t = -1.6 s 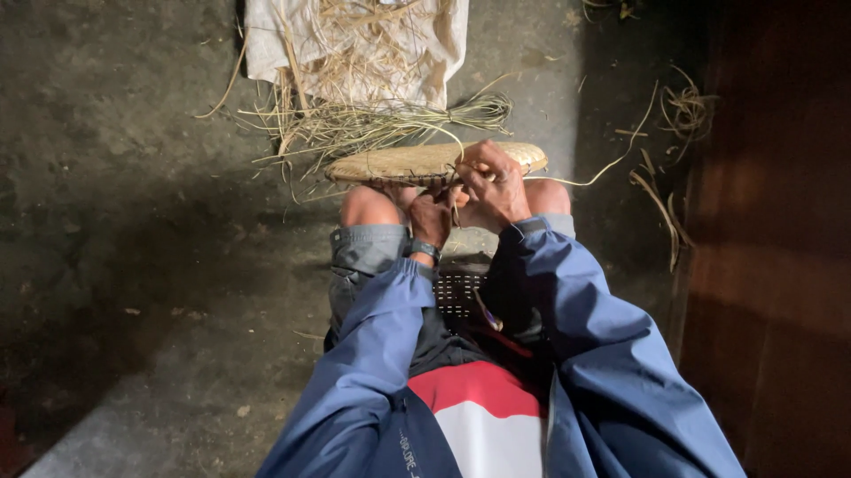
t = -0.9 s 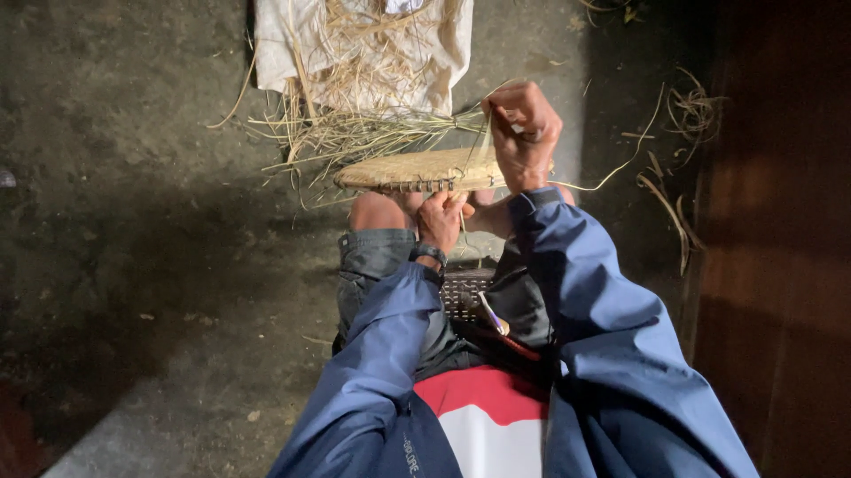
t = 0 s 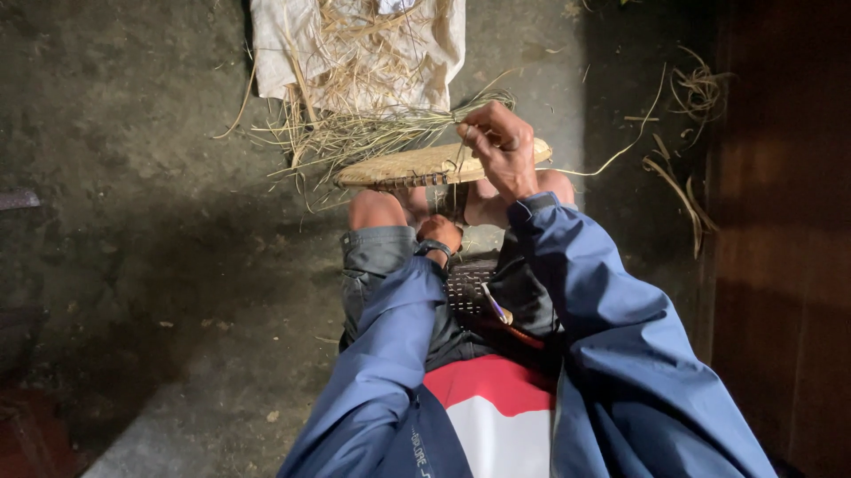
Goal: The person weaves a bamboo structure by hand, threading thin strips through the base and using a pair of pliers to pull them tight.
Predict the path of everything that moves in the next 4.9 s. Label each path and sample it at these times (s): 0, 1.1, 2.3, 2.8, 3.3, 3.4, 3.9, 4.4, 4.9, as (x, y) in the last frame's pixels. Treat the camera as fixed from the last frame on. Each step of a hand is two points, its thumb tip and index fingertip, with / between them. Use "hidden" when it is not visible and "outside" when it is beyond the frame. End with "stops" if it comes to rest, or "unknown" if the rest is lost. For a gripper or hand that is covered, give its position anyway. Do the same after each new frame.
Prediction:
round woven bamboo tray: (443, 163) (440, 154) (442, 160) (439, 158) (443, 157) (443, 157) (451, 155) (459, 145) (463, 143)
thin bamboo lacing strip: (457, 166) (457, 189) (420, 279) (347, 305) (246, 263) (257, 231) (376, 147) (408, 111) (427, 116)
left hand: (449, 226)/(432, 218) (469, 251)/(471, 242) (376, 404)/(407, 389) outside (87, 329)/(81, 323) (101, 274)/(86, 263) (330, 136)/(334, 138) (359, 75)/(365, 88) (403, 93)/(404, 98)
right hand: (461, 127)/(465, 126) (438, 146)/(441, 140) (452, 149)/(456, 144) (449, 146)/(453, 141) (448, 150)/(448, 138) (449, 150)/(450, 139) (457, 149)/(458, 141) (463, 142)/(469, 142) (465, 141)/(472, 140)

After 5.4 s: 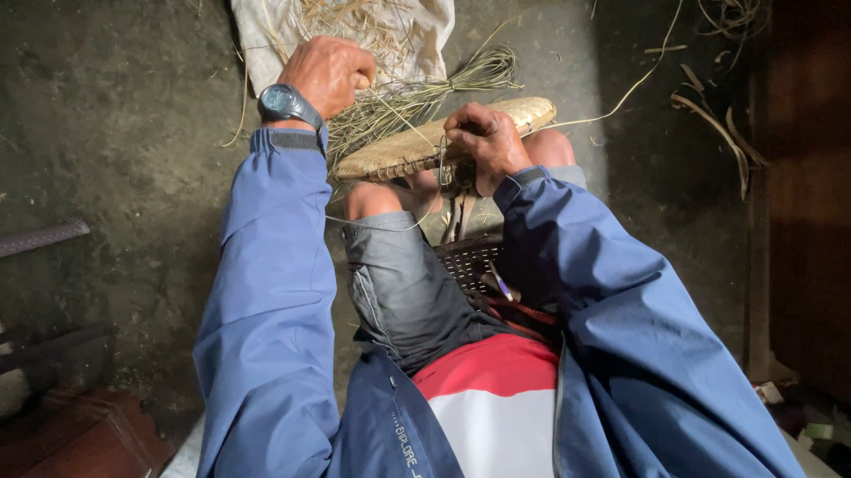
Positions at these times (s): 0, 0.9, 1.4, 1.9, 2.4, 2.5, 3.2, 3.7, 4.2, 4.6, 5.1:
round woven bamboo tray: (443, 139) (439, 146) (429, 154) (430, 151) (429, 147) (430, 145) (430, 148) (431, 148) (426, 150) (421, 150) (419, 152)
thin bamboo lacing strip: (402, 118) (435, 191) (502, 120) (501, 147) (465, 162) (459, 191) (443, 242) (424, 255) (421, 265) (440, 213) (437, 137)
left hand: (366, 79)/(365, 85) (432, 147)/(436, 143) (401, 183)/(414, 165) (407, 165)/(404, 151) (379, 163)/(372, 157) (376, 162)/(367, 156) (361, 221)/(358, 215) (348, 236)/(356, 233) (382, 232)/(385, 217) (420, 195)/(389, 167) (425, 179)/(406, 158)
right hand: (446, 136)/(451, 134) (451, 171)/(448, 161) (575, 80)/(578, 81) (552, 111)/(554, 118) (531, 125)/(534, 127) (535, 125)/(536, 127) (532, 127)/(536, 131) (537, 118)/(539, 125) (532, 111)/(530, 112) (511, 68)/(509, 67) (462, 96)/(460, 100)

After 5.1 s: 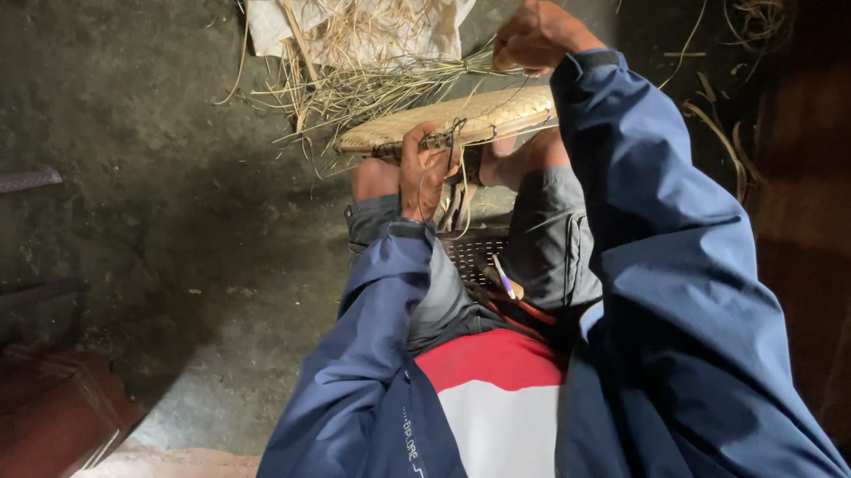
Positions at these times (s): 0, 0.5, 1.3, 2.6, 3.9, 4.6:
round woven bamboo tray: (449, 119) (443, 118) (439, 123) (465, 119) stops
thin bamboo lacing strip: (468, 106) (461, 165) (449, 141) (459, 183) (454, 238) (452, 233)
left hand: (456, 150)/(433, 126) (454, 148)/(433, 126) (446, 136)/(432, 126) (458, 138)/(439, 126) (464, 133)/(443, 124) (455, 141)/(440, 126)
right hand: (501, 64)/(498, 69) (484, 76)/(484, 82) (457, 122)/(461, 128) (462, 162)/(461, 162) (460, 147)/(465, 150) (460, 154)/(463, 151)

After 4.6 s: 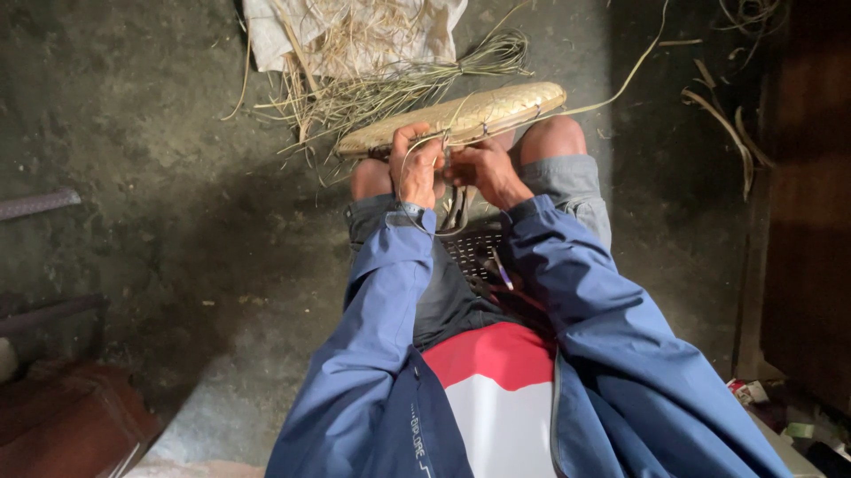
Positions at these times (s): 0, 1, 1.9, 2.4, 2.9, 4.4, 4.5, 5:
thin bamboo lacing strip: (445, 234) (448, 237) (451, 239) (447, 224) (450, 225) (450, 249) (451, 249) (503, 215)
right hand: (449, 156)/(452, 153) (453, 156)/(451, 152) (464, 152)/(460, 159) (454, 161)/(452, 164) (450, 171)/(451, 159) (452, 164)/(450, 158) (451, 165)/(446, 163) (459, 175)/(443, 174)

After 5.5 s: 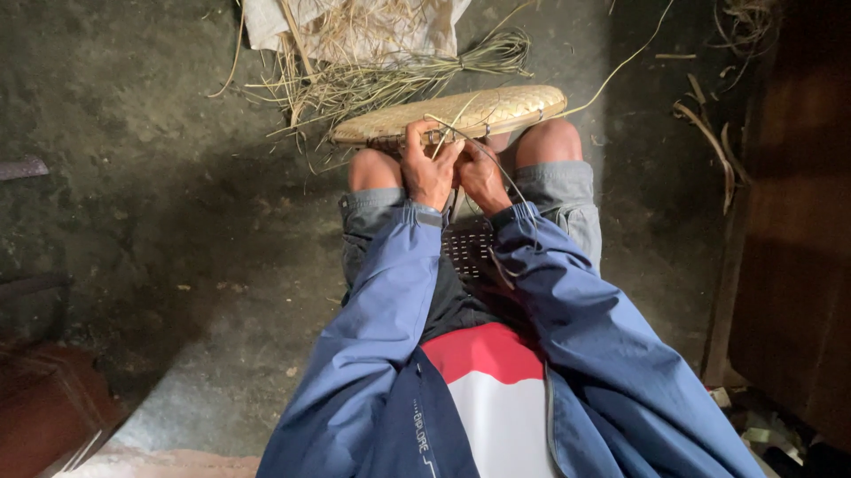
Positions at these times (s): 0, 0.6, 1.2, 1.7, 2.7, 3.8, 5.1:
round woven bamboo tray: (448, 114) (445, 115) (430, 124) (428, 125) (418, 127) (412, 132) (440, 123)
thin bamboo lacing strip: (511, 183) (528, 182) (517, 200) (461, 290) (484, 289) (459, 279) (459, 278)
red-handled pliers: (503, 291) (503, 291) (503, 291) (503, 291) (513, 326) (452, 196) (466, 179)
left hand: (459, 141)/(435, 121) (452, 147)/(428, 124) (449, 146)/(448, 146) (449, 148)/(449, 146) (449, 146)/(451, 146) (443, 145)/(447, 147) (454, 143)/(454, 142)
right hand: (461, 158)/(446, 163) (455, 173)/(448, 175) (453, 189)/(449, 194) (472, 265)/(474, 256) (509, 329)/(521, 325) (446, 221)/(457, 221) (460, 214)/(465, 205)

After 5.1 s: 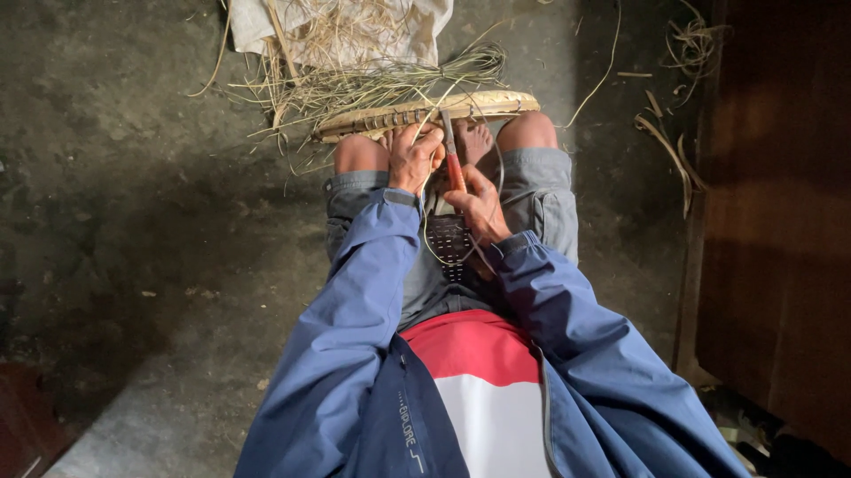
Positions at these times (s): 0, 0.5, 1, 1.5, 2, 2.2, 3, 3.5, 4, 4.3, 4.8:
round woven bamboo tray: (428, 113) (427, 116) (426, 118) (425, 117) (421, 118) (421, 119) (421, 118) (425, 115) (423, 110) (422, 110) (406, 108)
thin bamboo lacing strip: (445, 263) (445, 264) (444, 263) (446, 263) (438, 257) (438, 264) (418, 236) (447, 209) (419, 221) (413, 173) (428, 71)
red-handled pliers: (453, 162) (456, 163) (457, 166) (459, 163) (481, 222) (468, 256) (460, 278) stops
left hand: (441, 132)/(440, 132) (445, 136)/(444, 137) (445, 141)/(444, 141) (447, 141)/(446, 142) (444, 139)/(444, 139) (443, 140)/(443, 140) (444, 143)/(442, 144) (432, 140)/(433, 144) (430, 127)/(432, 113) (429, 124)/(429, 115) (424, 119)/(420, 116)
right hand: (448, 196)/(451, 189) (441, 193)/(455, 174) (447, 197)/(444, 185) (451, 198)/(444, 183) (467, 241)/(472, 216) (464, 280)/(473, 258) (418, 215)/(408, 204) (446, 219)/(442, 219) (424, 215)/(421, 216) (431, 205)/(420, 196) (428, 21)/(436, 30)

